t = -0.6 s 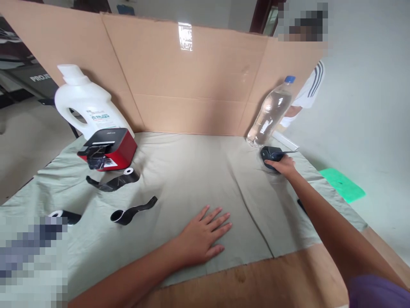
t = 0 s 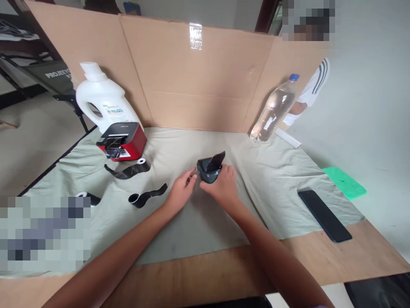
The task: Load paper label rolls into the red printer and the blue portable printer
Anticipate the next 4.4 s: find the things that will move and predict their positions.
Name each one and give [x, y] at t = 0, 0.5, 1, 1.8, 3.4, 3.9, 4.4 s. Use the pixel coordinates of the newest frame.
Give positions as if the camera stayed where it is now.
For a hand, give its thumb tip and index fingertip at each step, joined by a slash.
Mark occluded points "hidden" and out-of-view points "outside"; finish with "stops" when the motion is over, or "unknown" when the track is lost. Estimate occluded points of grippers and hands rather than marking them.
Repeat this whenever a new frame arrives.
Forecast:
dark blue portable printer: [209, 170] [203, 177] [206, 179] [205, 176] hidden [196, 174] [200, 170]
label roll with long purple-black strip: [87, 199] [87, 199] [87, 199] [87, 199] [87, 199] [82, 196] [172, 172]
black label roll with white core: hidden hidden hidden [208, 178] hidden hidden [131, 178]
left hand: [197, 177]/[200, 171] [193, 180]/[199, 175] [187, 185]/[198, 178] [198, 184]/[196, 175] unknown
right hand: [204, 179]/[218, 168] [193, 188]/[211, 174] [201, 196]/[213, 170] [221, 162]/[212, 157] unknown

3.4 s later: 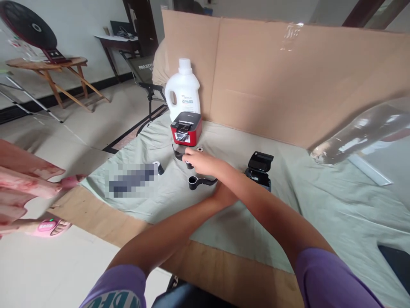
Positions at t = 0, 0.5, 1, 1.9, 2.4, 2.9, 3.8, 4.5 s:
dark blue portable printer: hidden [256, 178] [264, 176] [264, 176] [264, 176] [264, 176] [265, 181] [262, 183]
label roll with long purple-black strip: [158, 169] [157, 165] [235, 169] [259, 179] [257, 183] [257, 184] [262, 189] [263, 201]

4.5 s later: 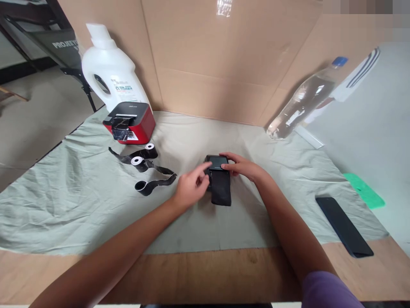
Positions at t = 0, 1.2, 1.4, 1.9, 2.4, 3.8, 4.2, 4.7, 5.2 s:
red and black label printer: [131, 123] [131, 123] [131, 123] [131, 123] [131, 123] [212, 114] [225, 154] [223, 158] [222, 158]
dark blue portable printer: [217, 171] [217, 172] [217, 172] [266, 160] [294, 153] stops
black label roll with white core: [120, 129] [120, 129] [120, 129] [120, 129] [120, 129] [215, 130] [229, 175] stops
label roll with long purple-black strip: [221, 188] [219, 187] [219, 187] [265, 171] [297, 161] [303, 160] stops
left hand: [206, 176]/[213, 168] [211, 166]/[206, 154] [211, 167]/[205, 156] [258, 153]/[250, 147] [287, 152]/[278, 142] [199, 128]/[192, 109] [214, 174]/[205, 150] [214, 177]/[208, 165] [213, 177]/[208, 166]
right hand: [221, 165]/[218, 156] [226, 165]/[221, 155] [228, 180]/[224, 160] [270, 171]/[271, 152] [299, 164]/[298, 151] [213, 133]/[226, 109] [229, 175]/[239, 152] [227, 178]/[242, 156] [245, 163]/[235, 150]

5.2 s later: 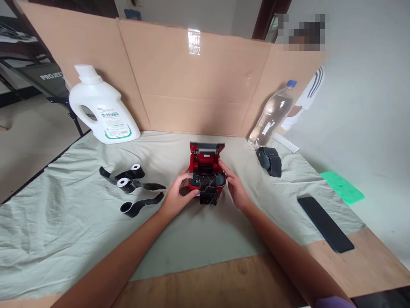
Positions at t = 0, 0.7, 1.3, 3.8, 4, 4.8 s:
black label roll with white core: [137, 171] [137, 171] [137, 171] [220, 154] [218, 157] [208, 167]
black label roll with white core: [208, 187] [208, 171] [197, 141] [151, 158] stops
left hand: [198, 190]/[193, 179] [198, 190]/[194, 178] [197, 190]/[195, 176] [197, 190]/[195, 174] [197, 190]/[195, 174] [197, 192]/[204, 184]
right hand: [226, 173]/[217, 163] [205, 171]/[203, 172] [194, 128]/[191, 138] [217, 154]/[205, 156] [223, 157]/[213, 153] [208, 167]/[203, 169]

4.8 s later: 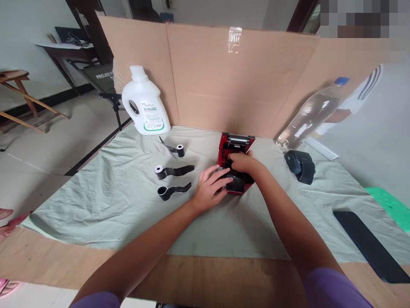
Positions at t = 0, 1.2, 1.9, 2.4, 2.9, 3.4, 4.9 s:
red and black label printer: [235, 164] [235, 165] [236, 165] [235, 164] [235, 165] [235, 165] [125, 134]
black label roll with white core: [233, 164] [240, 182] [238, 181] [238, 184] [238, 182] [238, 182] [116, 144]
left hand: [224, 186]/[232, 179] [228, 185]/[237, 185] [225, 180]/[228, 165] [227, 183]/[236, 175] [228, 183]/[226, 164] [225, 181]/[223, 163] unknown
right hand: [234, 164]/[229, 165] [249, 164]/[252, 147] [248, 166]/[246, 152] [249, 164]/[245, 150] [248, 167]/[245, 152] [250, 163]/[246, 153] [127, 149]/[141, 119]

